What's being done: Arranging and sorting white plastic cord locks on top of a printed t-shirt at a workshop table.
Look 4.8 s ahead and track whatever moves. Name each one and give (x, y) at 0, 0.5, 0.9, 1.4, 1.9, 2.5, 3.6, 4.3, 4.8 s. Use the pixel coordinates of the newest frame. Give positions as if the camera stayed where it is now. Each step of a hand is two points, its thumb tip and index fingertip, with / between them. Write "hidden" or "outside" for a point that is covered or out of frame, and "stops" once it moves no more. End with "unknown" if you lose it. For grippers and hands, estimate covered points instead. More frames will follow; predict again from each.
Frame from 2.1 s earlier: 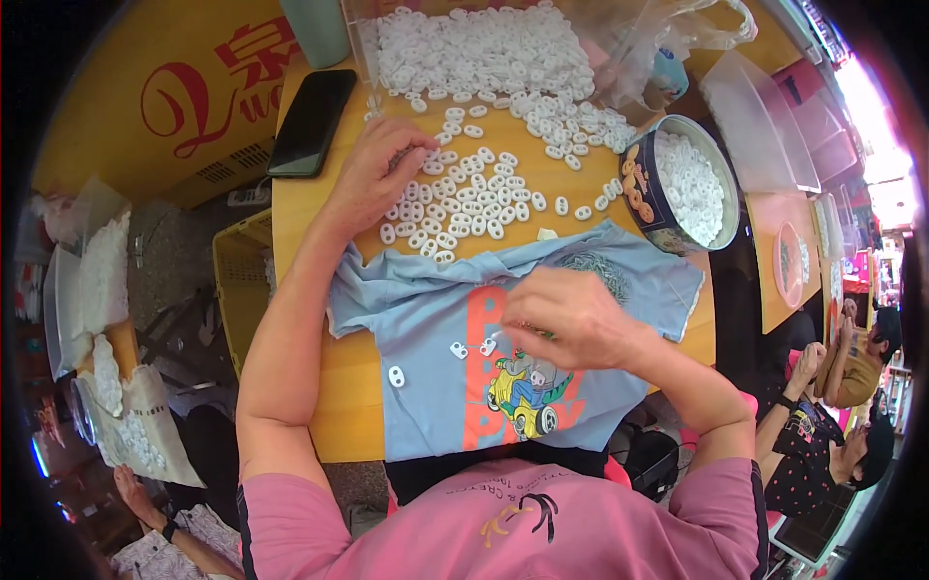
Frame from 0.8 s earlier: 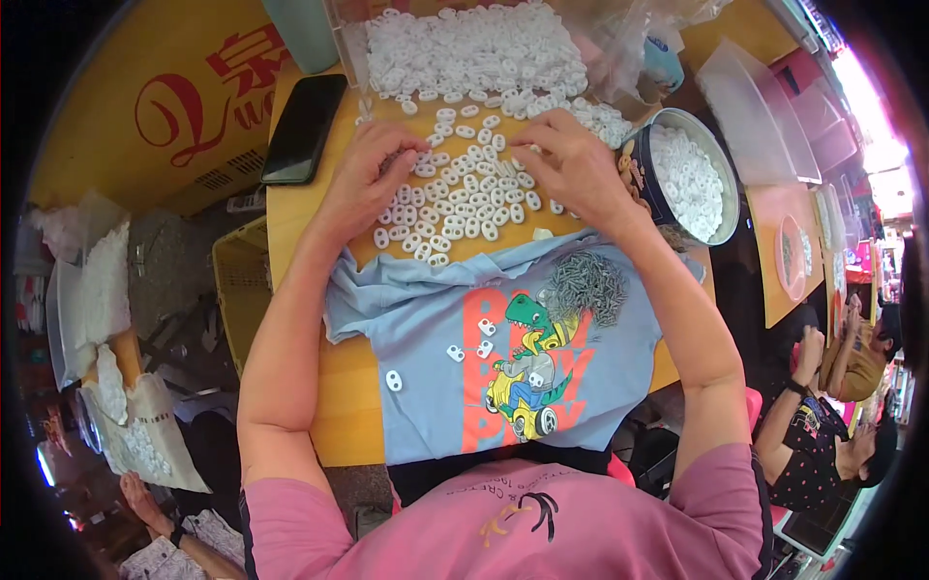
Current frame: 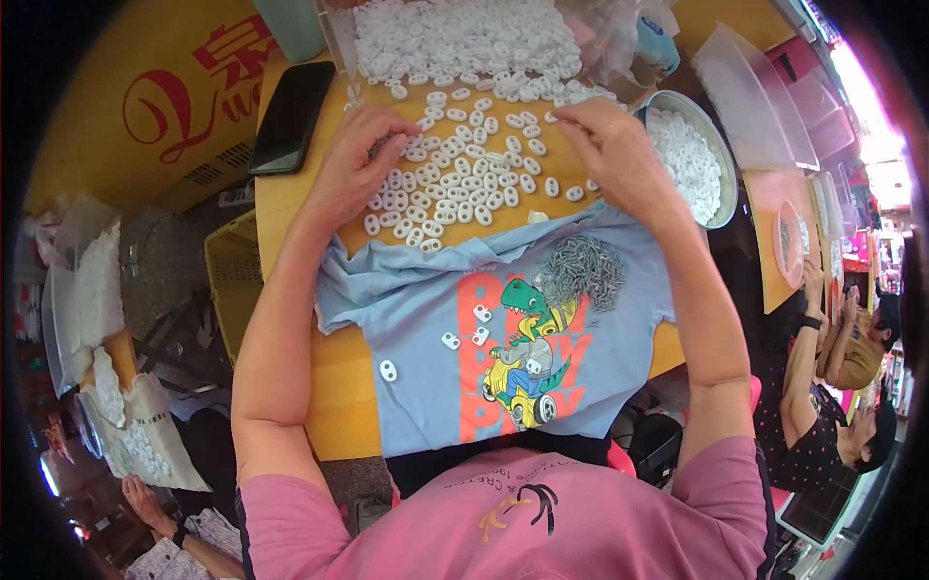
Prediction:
loose cluster of white cord locks: (578, 94) (578, 94) (578, 94) (580, 99) (582, 102) (595, 103) stops
right hand: (568, 126)/(564, 109) (506, 165)/(507, 154) (506, 134)/(495, 134) (558, 126)/(551, 102) (604, 159)/(595, 151) (586, 179)/(557, 149) (559, 157)/(533, 126) (555, 118)/(532, 92) (531, 121)/(507, 105)

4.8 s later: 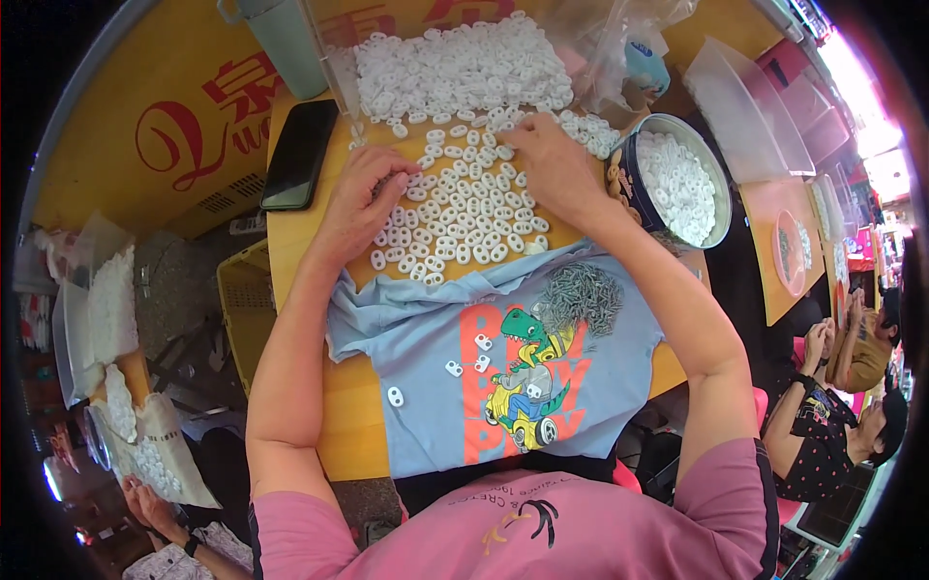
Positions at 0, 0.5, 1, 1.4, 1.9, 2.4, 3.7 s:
left hand: (403, 179)/(410, 171) (402, 179)/(410, 172) (403, 179)/(410, 171) (402, 179)/(410, 172) (401, 179)/(409, 172) (402, 177)/(409, 170) (350, 246)/(342, 227)
right hand: (531, 152)/(507, 137) (528, 150)/(511, 132) (518, 142)/(515, 124) (511, 135)/(513, 122) (508, 139)/(496, 129) (505, 144)/(490, 134) (550, 245)/(563, 225)

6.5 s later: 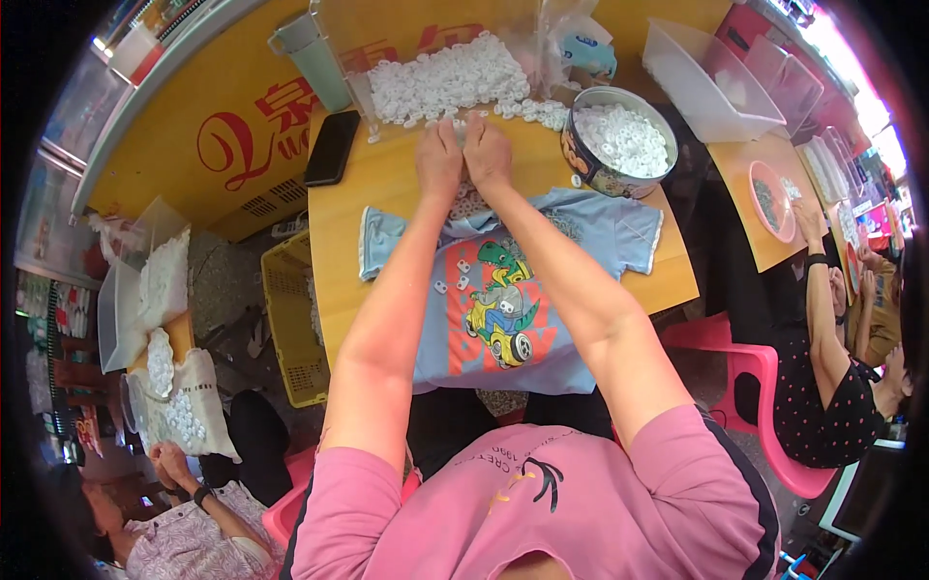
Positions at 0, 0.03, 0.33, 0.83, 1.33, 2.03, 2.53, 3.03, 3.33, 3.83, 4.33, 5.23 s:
large handful of white cord locks: (463, 149) (467, 148) (465, 148) (456, 131) (443, 252) (482, 285) (435, 289) (427, 277) (434, 284) stops
small handful of white cord locks: hidden hidden hidden hidden (466, 197) (466, 197) (466, 197) (466, 197) (466, 197) (466, 197) (466, 197) (452, 215)
left hand: (455, 121)/(452, 121) (454, 119)/(452, 121) (451, 117)/(460, 118) (444, 91)/(446, 90) (426, 213)/(432, 209) (461, 249)/(466, 244) (411, 257)/(420, 254) (378, 245)/(393, 229) (385, 242)/(382, 228) (376, 250)/(374, 230) (415, 208)/(417, 191) (427, 276)/(438, 263)
right hand: (470, 113)/(467, 126) (473, 112)/(467, 126) (483, 104)/(467, 110) (486, 79)/(463, 86) (468, 194)/(442, 205) (502, 231)/(478, 240) (450, 233)/(425, 246) (442, 221)/(424, 214) (438, 232)/(427, 217) (460, 194)/(462, 188) (458, 194)/(460, 188) (477, 235)/(442, 226)

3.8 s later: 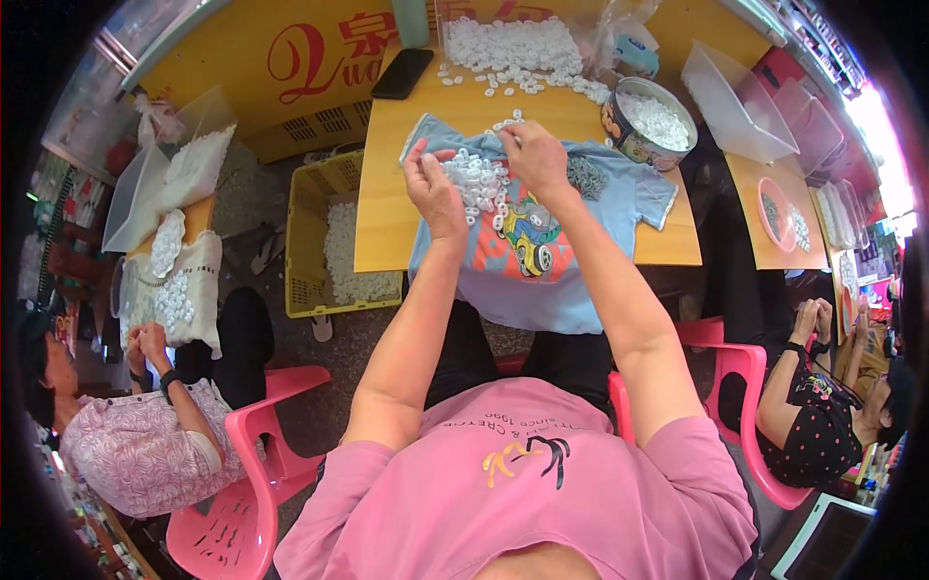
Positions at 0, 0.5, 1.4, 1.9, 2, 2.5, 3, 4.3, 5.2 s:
small handful of white cord locks: (508, 123) (508, 123) (496, 144) (493, 112) (493, 112) (496, 100) (496, 96) (501, 89) (588, 67)
left hand: (426, 153)/(426, 140) (463, 134)/(469, 122) (467, 182)/(479, 173) (467, 179)/(474, 173) (471, 179)/(476, 172) (472, 185)/(478, 176) (451, 94)/(428, 69) (499, 78)/(492, 77) (579, 29)/(588, 47)
right hand: (507, 128)/(508, 126) (503, 132)/(504, 130) (512, 167)/(484, 154) (531, 147)/(517, 129) (550, 158)/(542, 141) (480, 138)/(474, 129) (517, 79)/(515, 70) (513, 72)/(511, 80) (605, 40)/(592, 45)

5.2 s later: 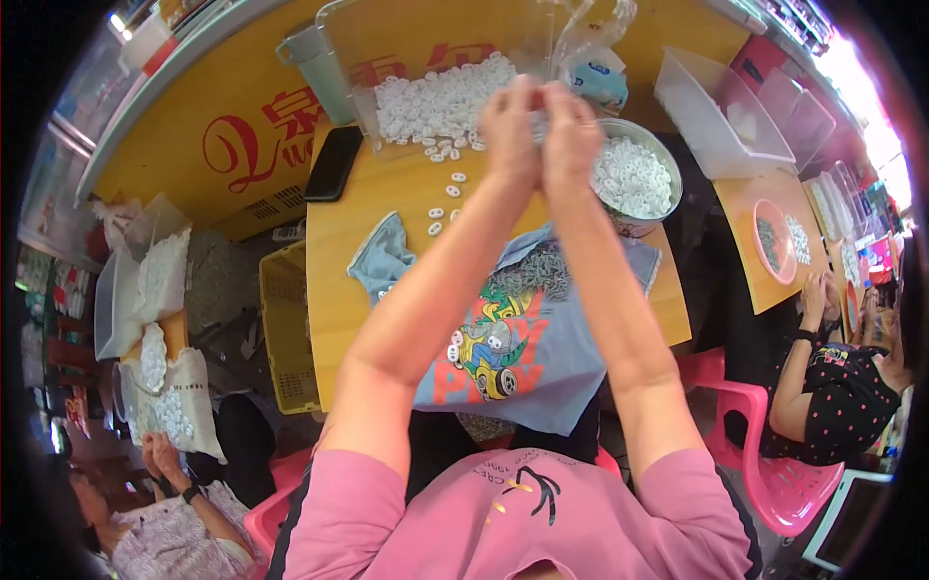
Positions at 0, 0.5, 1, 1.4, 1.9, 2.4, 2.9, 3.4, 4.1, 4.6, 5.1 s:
small handful of white cord locks: (539, 128) (639, 170) hidden hidden hidden hidden hidden hidden hidden hidden hidden
loose cluster of white cord locks: (545, 142) (545, 142) (539, 141) (540, 151) (506, 154) (485, 153) (497, 153) (474, 169) stops
left hand: (523, 76)/(538, 96) (629, 115)/(632, 112) (476, 233)/(488, 222) (454, 187)/(460, 171) (453, 169)/(453, 149) (564, 177)/(569, 163) (483, 189)/(485, 182) (426, 184)/(431, 170) (393, 208)/(386, 200) (432, 181)/(427, 179) (427, 175)/(425, 169)
right hand: (557, 86)/(542, 93) (673, 110)/(659, 108) (562, 139)/(562, 138) (561, 139)/(557, 136) (531, 137)/(524, 133) (557, 125)/(553, 125) (566, 139)/(562, 142) (556, 138)/(552, 136) (543, 160)/(545, 162) (514, 171)/(516, 163) (519, 156)/(524, 151)

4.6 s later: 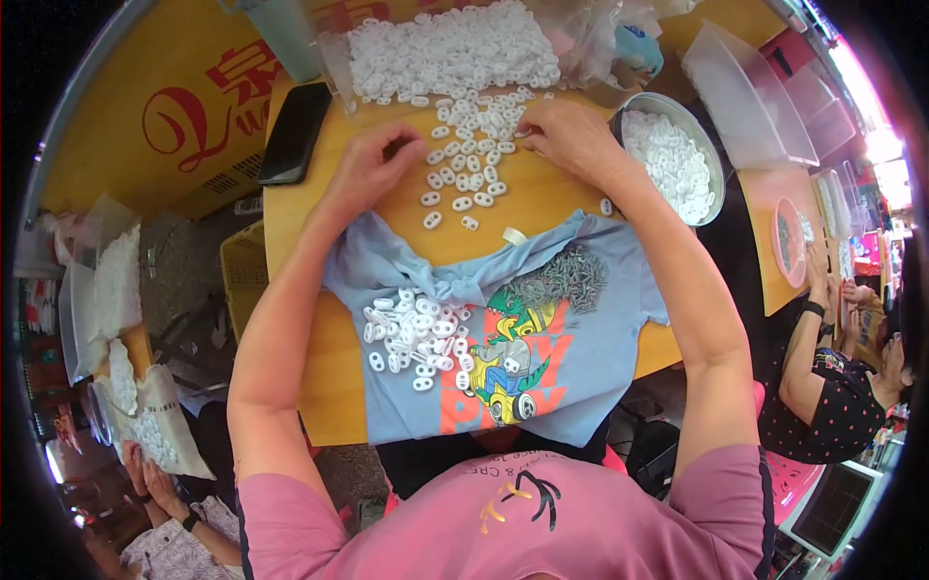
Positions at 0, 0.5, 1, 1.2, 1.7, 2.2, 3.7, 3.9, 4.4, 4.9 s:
white oval cord lock: hidden hidden hidden hidden hidden hidden hidden (549, 93) (553, 192) (530, 343)
left hand: (424, 151)/(417, 147) (417, 143)/(413, 134) (372, 129)/(364, 126) (398, 121)/(393, 117) stops
right hand: (527, 140)/(529, 130) (532, 120)/(537, 114) (536, 103)/(542, 104) (539, 107)/(544, 108) (557, 108)/(566, 105) (560, 103)/(563, 100) (571, 104)/(567, 99) (549, 89)/(559, 88) (548, 184)/(552, 177) (546, 147)/(554, 142)

